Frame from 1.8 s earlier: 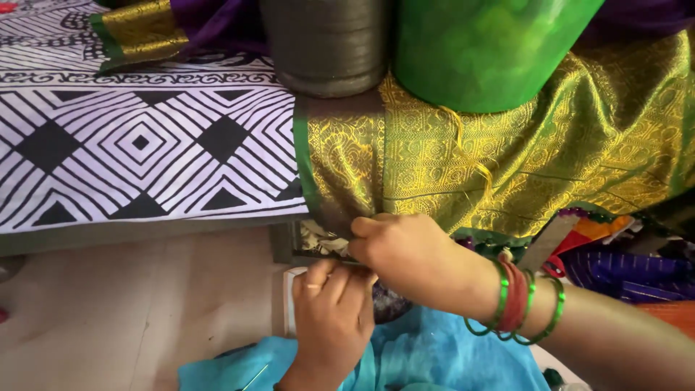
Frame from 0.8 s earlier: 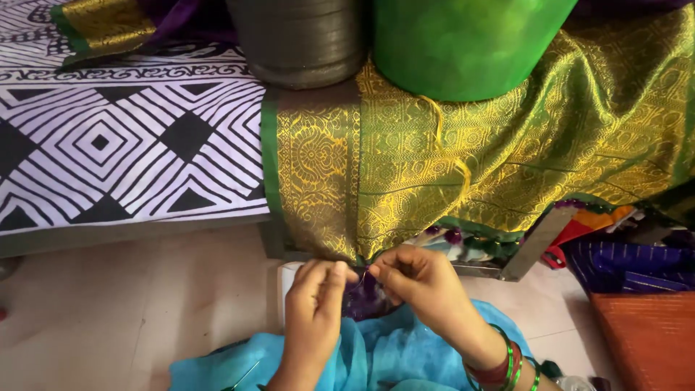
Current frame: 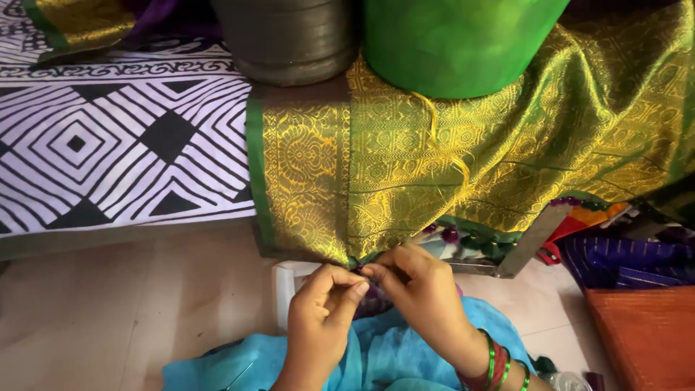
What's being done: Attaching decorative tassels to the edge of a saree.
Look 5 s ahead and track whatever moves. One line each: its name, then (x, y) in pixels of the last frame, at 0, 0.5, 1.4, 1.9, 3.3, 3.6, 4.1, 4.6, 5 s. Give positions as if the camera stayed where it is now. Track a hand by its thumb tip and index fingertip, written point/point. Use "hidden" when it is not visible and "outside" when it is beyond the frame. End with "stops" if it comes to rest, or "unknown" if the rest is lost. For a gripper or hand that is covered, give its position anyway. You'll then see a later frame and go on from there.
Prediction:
purple thread bundle with needle: (367, 285) (373, 296) (365, 298) (362, 289) (359, 294) (364, 298) stops
thin gold thread strand: (362, 273) (363, 277) (366, 287) hidden (358, 276) hidden hidden hidden (365, 282)
left hand: (364, 284)/(360, 286) (362, 291)/(365, 279) (360, 288)/(360, 288) (369, 304)/(367, 296) (343, 275)/(340, 280) (362, 279)/(365, 270) (355, 286)/(353, 286) (356, 284)/(349, 283) (355, 288)/(348, 289)
right hand: (372, 272)/(378, 268) (393, 296)/(377, 280) (375, 288)/(372, 276) (380, 277)/(384, 272) (400, 288)/(378, 278) (387, 294)/(379, 283) (370, 285)/(368, 267) (377, 287)/(369, 274) (384, 288)/(380, 283)

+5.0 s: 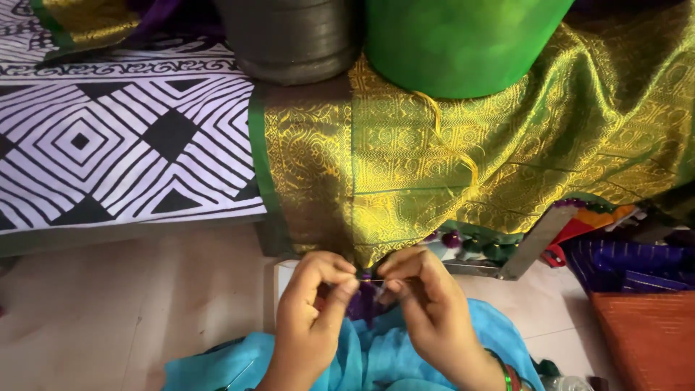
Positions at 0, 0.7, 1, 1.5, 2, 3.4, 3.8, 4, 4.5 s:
green and gold silk saree: (443, 166) (445, 159) (443, 154) (456, 141) (443, 142) (450, 148) (460, 149) (461, 151) (468, 150)
black-handled scissors: hidden hidden outside outside (510, 379) (496, 312) (466, 286) (461, 289) (489, 334)
purple thread bundle with needle: (367, 299) (364, 280) (363, 289) (369, 282) (357, 286) (361, 292) (369, 295) (370, 294) (358, 306)
thin gold thread strand: (370, 280) (366, 279) (357, 268) (361, 254) (354, 259) hidden hidden hidden hidden
left hand: (361, 286)/(353, 287) (363, 297)/(364, 292) (353, 286)/(354, 284) (360, 267)/(359, 263) (349, 270)/(347, 273) (370, 256)/(375, 253) (373, 268)/(384, 272) (373, 270)/(385, 273) (353, 276)/(361, 274)
right hand: (390, 286)/(386, 282) (386, 307)/(382, 304) (420, 370)/(415, 365) outside outside (513, 371)/(523, 329) (491, 345)/(501, 294) (484, 346)/(493, 291) (501, 378)/(508, 342)

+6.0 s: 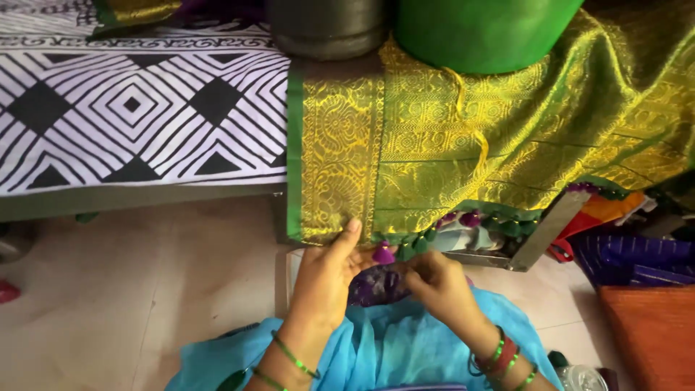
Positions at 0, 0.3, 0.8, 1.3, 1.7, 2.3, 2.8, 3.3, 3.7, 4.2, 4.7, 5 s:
purple thread bundle with needle: (386, 285) (368, 285) (374, 284) (374, 283) (372, 284) (384, 274) (376, 279) (393, 269) (378, 263) (384, 254) (403, 222) (391, 290)
purple tassel: (383, 254) (384, 258) (374, 266) (377, 265) (379, 266) (396, 267) (396, 262) hidden hidden hidden hidden (391, 261)
left hand: (357, 223)/(371, 222) (363, 244)/(364, 240) (362, 261)/(366, 260) (362, 262)/(367, 260) (361, 260)/(368, 262) (382, 225)/(385, 219) (372, 247)/(382, 268) (378, 256)/(386, 260) (372, 244)/(390, 260) (374, 234)/(392, 245) (368, 244)/(380, 247) (370, 259)/(373, 249)
right hand: (409, 272)/(410, 267) (385, 260)/(379, 267) (389, 265)/(383, 260) (388, 263)/(384, 255) (387, 262)/(384, 252) (396, 266)/(382, 262) (386, 261)/(382, 256) (396, 250)/(396, 239) (401, 251)/(407, 254) (420, 213)/(425, 212) (469, 190)/(480, 187) (452, 299)/(440, 302)

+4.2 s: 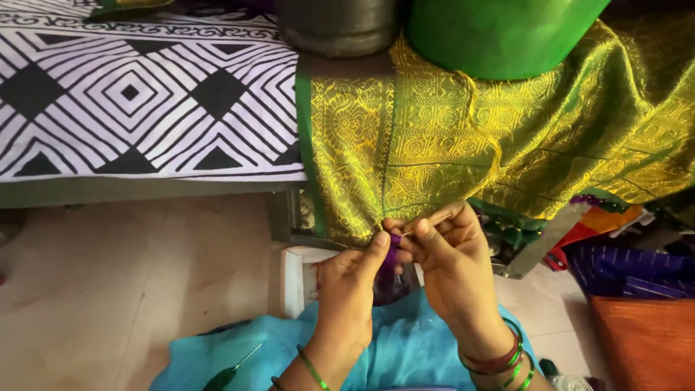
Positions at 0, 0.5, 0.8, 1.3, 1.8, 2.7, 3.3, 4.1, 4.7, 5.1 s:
purple comb: (401, 389) (401, 389) (401, 389) (401, 389) (401, 389) (467, 256) (460, 261) (430, 332) (389, 351) (389, 351)
purple thread bundle with needle: (389, 258) (412, 228) (394, 296) (374, 260) (380, 270) (362, 276) (368, 249) (373, 256) (381, 275) (377, 281)
purple tassel: hidden hidden (396, 266) (385, 253) (392, 253) stops
left hand: (379, 238)/(396, 249) (371, 247)/(384, 251) (374, 263)/(378, 254) (363, 257)/(371, 259) (377, 243)/(378, 235) (376, 235)/(382, 240) (379, 232)/(385, 236) (376, 235)/(380, 229) (377, 274)/(390, 282) (379, 257)/(380, 267)
right hand: (427, 219)/(432, 218) (481, 198)/(492, 196) (457, 307)/(444, 310) (390, 232)/(372, 239) (396, 271)/(390, 264) (452, 277)/(432, 256) (438, 270)/(427, 262) (433, 359)/(404, 343) (390, 248)/(384, 264) (386, 280)/(384, 280)

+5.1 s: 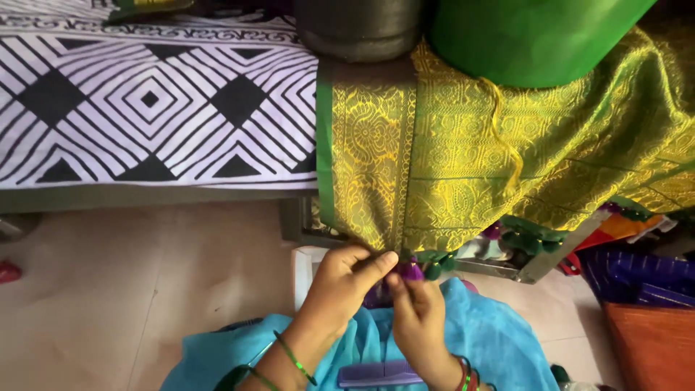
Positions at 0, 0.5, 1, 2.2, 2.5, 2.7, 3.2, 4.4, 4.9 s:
green and gold silk saree: (500, 160) (507, 161) (503, 163) (504, 163) (515, 167) (503, 161) (497, 159) (496, 159) (491, 160)
purple thread bundle with needle: (386, 282) (391, 272) (390, 298) (389, 263) (390, 270) (393, 269) (381, 278) stops
purple tassel: (412, 270) (417, 271) (421, 271) (400, 259) stops
left hand: (390, 259)/(390, 269) (389, 273)/(384, 266) (392, 260)/(391, 282) (385, 261)/(395, 268) (385, 265)/(384, 263) (384, 259)/(382, 255) (393, 261)/(394, 259) (376, 248)/(385, 257) (380, 256)/(388, 267)
right hand: (395, 281)/(393, 280) (399, 250)/(389, 244) (403, 277)/(385, 282) (399, 283)/(384, 272) (398, 248)/(398, 238) (401, 261)/(389, 261) (422, 281)/(440, 270) (621, 310)/(615, 325) (384, 316)/(376, 283)

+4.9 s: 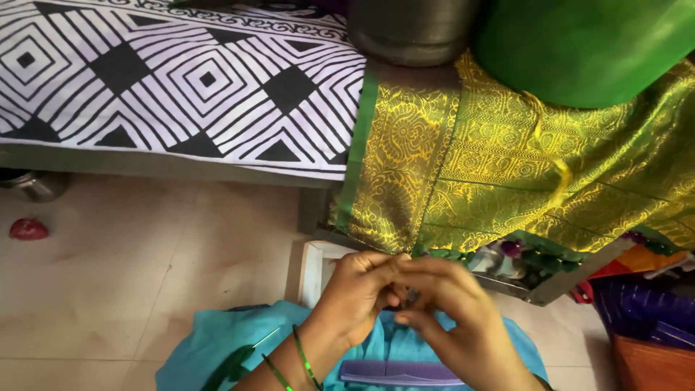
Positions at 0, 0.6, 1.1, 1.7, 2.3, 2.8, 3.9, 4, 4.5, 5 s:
green and gold silk saree: (523, 176) (526, 176) (528, 175) (530, 174) (525, 169) (527, 172) (524, 171) (522, 170) (530, 178) (539, 170)
purple thread bundle with needle: (398, 281) (397, 282) (388, 279) (392, 277) (388, 291) (391, 275) (399, 283) (399, 285) (398, 297) (395, 277)
thin gold thread strand: hidden (417, 290) (400, 280) (394, 294) (399, 296) (424, 290) hidden hidden (411, 271) (394, 248)
left hand: (401, 260)/(408, 272) (402, 260)/(406, 272) (396, 258)/(393, 272) (399, 252)/(406, 261) (398, 252)/(402, 258) (388, 248)/(396, 258) (405, 263)/(403, 278) (404, 263)/(400, 282) (407, 280)/(416, 273) (398, 260)/(401, 257)
right hand: (402, 320)/(398, 286) (436, 303)/(431, 290) (443, 277)/(432, 267) (419, 295)/(420, 302) (419, 294)/(415, 303) (473, 291)/(474, 282) (406, 322)/(415, 290) (385, 327)/(397, 299) (441, 275)/(425, 261) (392, 250)/(387, 238)

